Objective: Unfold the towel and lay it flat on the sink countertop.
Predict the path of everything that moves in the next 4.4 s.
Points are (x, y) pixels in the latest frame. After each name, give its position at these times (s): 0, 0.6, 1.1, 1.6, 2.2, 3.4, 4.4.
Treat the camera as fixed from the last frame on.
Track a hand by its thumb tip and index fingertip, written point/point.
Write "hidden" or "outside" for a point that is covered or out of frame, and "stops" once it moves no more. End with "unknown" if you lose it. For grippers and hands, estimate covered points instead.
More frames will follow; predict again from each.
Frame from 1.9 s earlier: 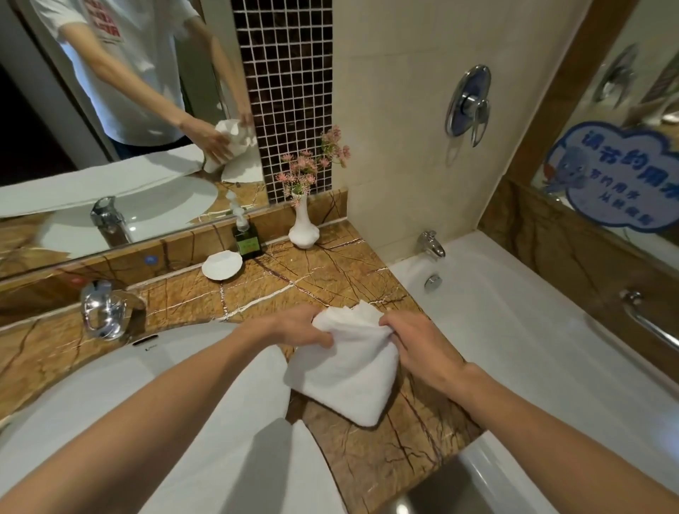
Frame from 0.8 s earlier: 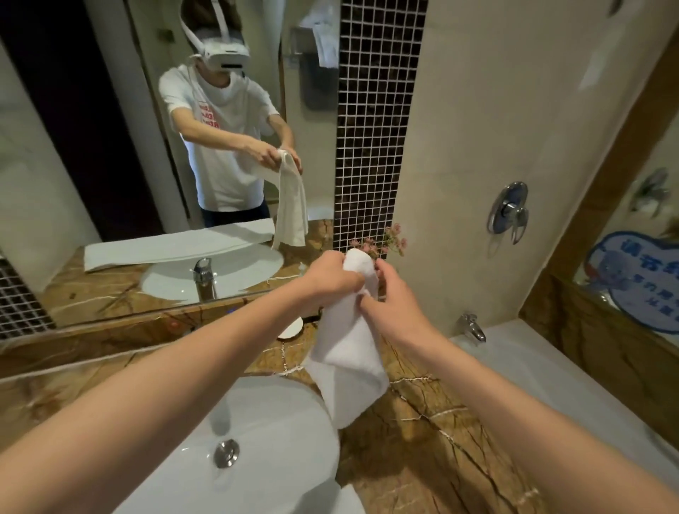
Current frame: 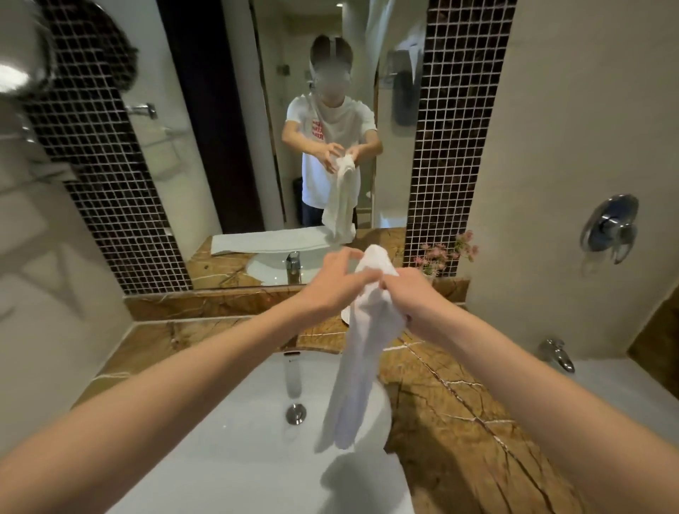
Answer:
white hand towel: (364, 344) (272, 385) (275, 387) (238, 392) (249, 401) (233, 429) (200, 443)
left hand: (382, 270)/(368, 261) (272, 309)/(280, 322) (277, 332)/(271, 329) (229, 330)/(234, 336) (174, 427)/(165, 409) (123, 436)/(128, 423) (72, 414)/(86, 414)
right hand: (378, 288)/(367, 287) (275, 303)/(279, 307) (302, 358)/(276, 342) (321, 361)/(318, 379) (315, 351)/(326, 354) (335, 386)/(337, 379) (351, 422)/(334, 416)

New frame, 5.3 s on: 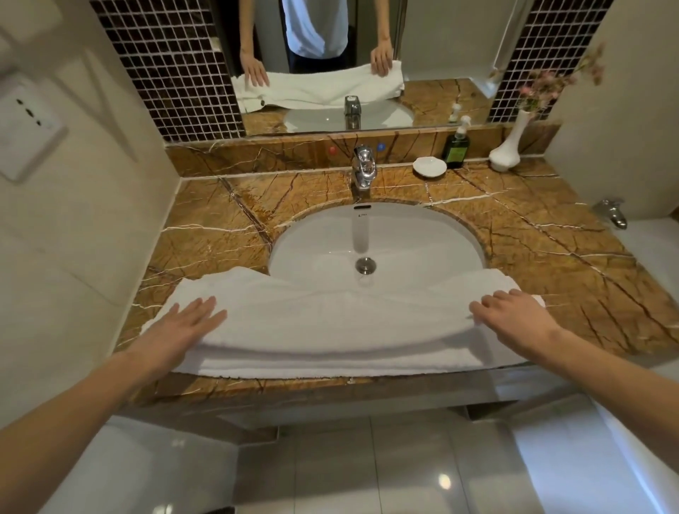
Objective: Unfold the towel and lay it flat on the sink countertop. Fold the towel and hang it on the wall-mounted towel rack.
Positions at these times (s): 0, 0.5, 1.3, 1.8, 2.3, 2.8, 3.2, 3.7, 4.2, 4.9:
white hand towel: (345, 318) (341, 325) (344, 325) (349, 323) (345, 324) (346, 324) (337, 323) (339, 324) (358, 328) (364, 329)
left hand: (164, 337)/(215, 298) (189, 360)/(219, 316) (256, 312)/(238, 285) (256, 313)/(225, 288) (258, 301)/(228, 279) (261, 301)/(237, 279) (291, 318)/(278, 295) (314, 328)/(290, 300) (324, 329)/(293, 316) (332, 346)/(322, 361)
right hand: (492, 315)/(471, 305) (500, 349)/(477, 334) (440, 310)/(446, 285) (446, 313)/(456, 290) (441, 309)/(449, 285) (435, 306)/(444, 284) (385, 312)/(389, 292) (371, 303)/(380, 309) (370, 302)/(375, 299) (366, 296)/(372, 296)

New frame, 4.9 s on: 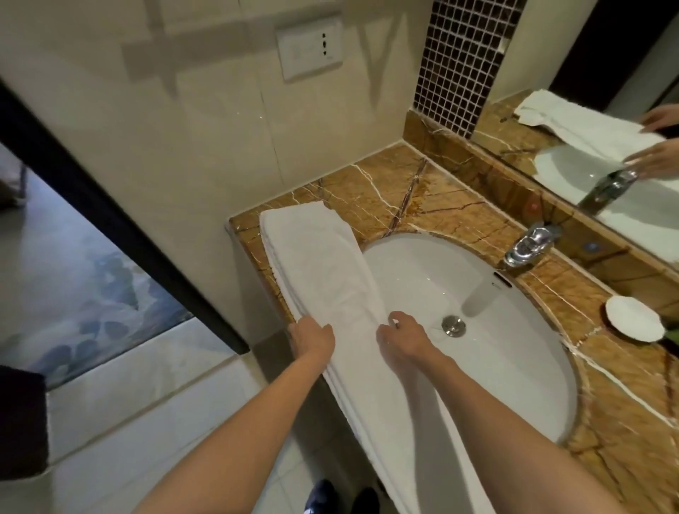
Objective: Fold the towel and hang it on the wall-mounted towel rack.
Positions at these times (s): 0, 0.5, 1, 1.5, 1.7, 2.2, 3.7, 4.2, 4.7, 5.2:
white hand towel: (355, 344) (358, 339) (366, 288) (349, 240) (335, 207) (311, 132) outside outside outside outside
left hand: (323, 324)/(312, 326) (344, 313)/(339, 312) (349, 255)/(365, 256) (327, 186)/(348, 185) (317, 141)/(342, 145) outside outside outside outside outside
right hand: (384, 328)/(390, 335) (379, 321)/(387, 314) (387, 246)/(369, 269) (380, 181)/(346, 194) (375, 134)/(334, 158) outside/(333, 6) outside outside outside outside

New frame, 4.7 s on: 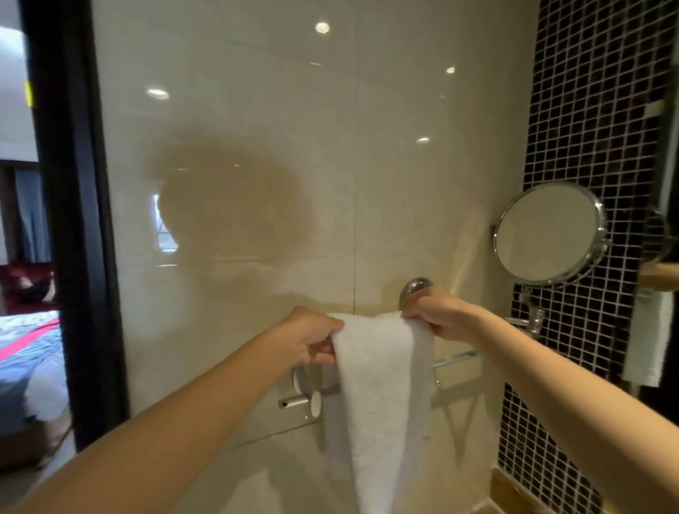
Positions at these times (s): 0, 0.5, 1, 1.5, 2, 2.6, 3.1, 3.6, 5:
white hand towel: (380, 403) (383, 435) (379, 448) (376, 461) (373, 463) (373, 458) (373, 455) (372, 446) (369, 438)
left hand: (341, 331)/(342, 335) (342, 362)/(328, 358) (340, 367)/(338, 376) (364, 389)/(343, 389) (363, 382)/(350, 383) (360, 480)/(363, 472) outside/(345, 503) outside outside
right hand: (407, 320)/(402, 316) (405, 353)/(398, 355) (408, 363)/(405, 363) (374, 370)/(384, 385) (371, 371)/(369, 368) (364, 382)/(353, 373) (358, 377)/(352, 370) (357, 371)/(349, 371) (353, 377)/(347, 373)

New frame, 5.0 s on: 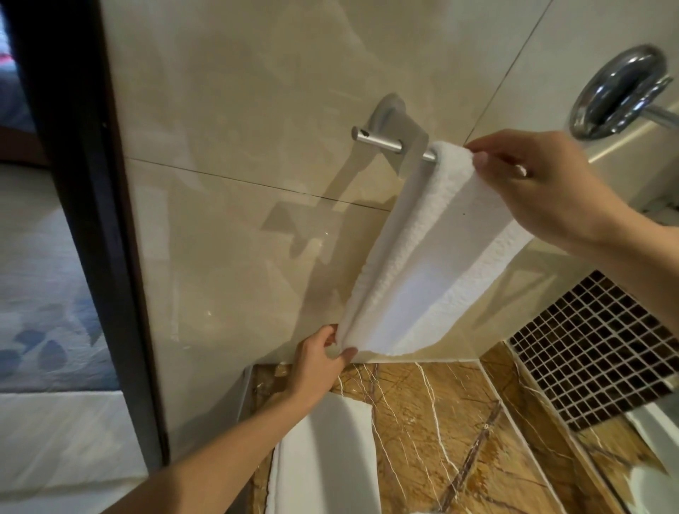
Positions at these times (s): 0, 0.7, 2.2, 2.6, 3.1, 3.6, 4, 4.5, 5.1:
white hand towel: (433, 254) (432, 254) (495, 276) (533, 283) (568, 289) (561, 288) (566, 290) (572, 293) (572, 293)
left hand: (356, 350)/(341, 336) (357, 344)/(344, 344) (420, 343)/(415, 344) (458, 345)/(450, 350) (496, 347)/(486, 352) (493, 347)/(485, 343) (492, 356)/(483, 337) (484, 358)/(470, 324) (457, 405)/(436, 360)
right hand: (479, 152)/(461, 150) (477, 154)/(466, 146) (570, 190)/(549, 179) (614, 206)/(598, 193) (653, 219)/(632, 207) (653, 218)/(628, 208) (668, 234)/(656, 209) (638, 286)/(638, 249) (585, 418)/(586, 363)

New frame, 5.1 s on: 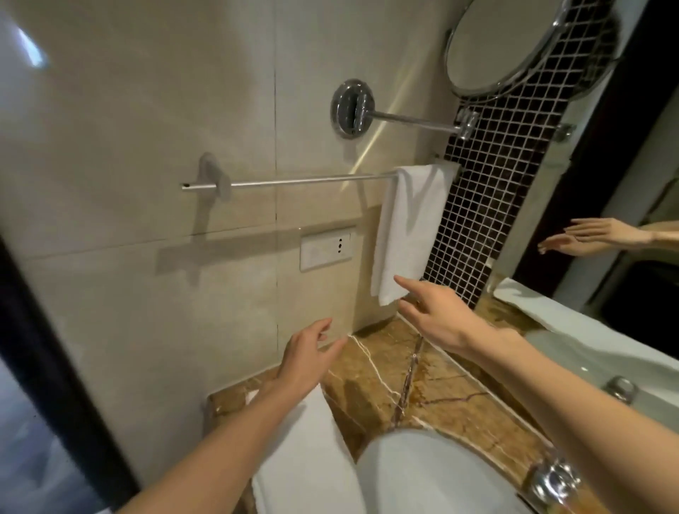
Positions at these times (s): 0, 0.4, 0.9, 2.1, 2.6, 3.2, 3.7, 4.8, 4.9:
white hand towel: (308, 466) (308, 466) (308, 466) outside outside (370, 493) (356, 395) (347, 140) (349, 140)
left hand: (346, 337)/(329, 316) (337, 406)/(321, 382) outside outside/(334, 475) (374, 479)/(354, 406) (352, 379)/(343, 301) (339, 278)/(332, 202) outside outside
right hand: (397, 301)/(394, 270) (384, 410)/(383, 373) outside outside (405, 434)/(363, 464) (370, 404)/(343, 414) (369, 336)/(334, 360) outside outside

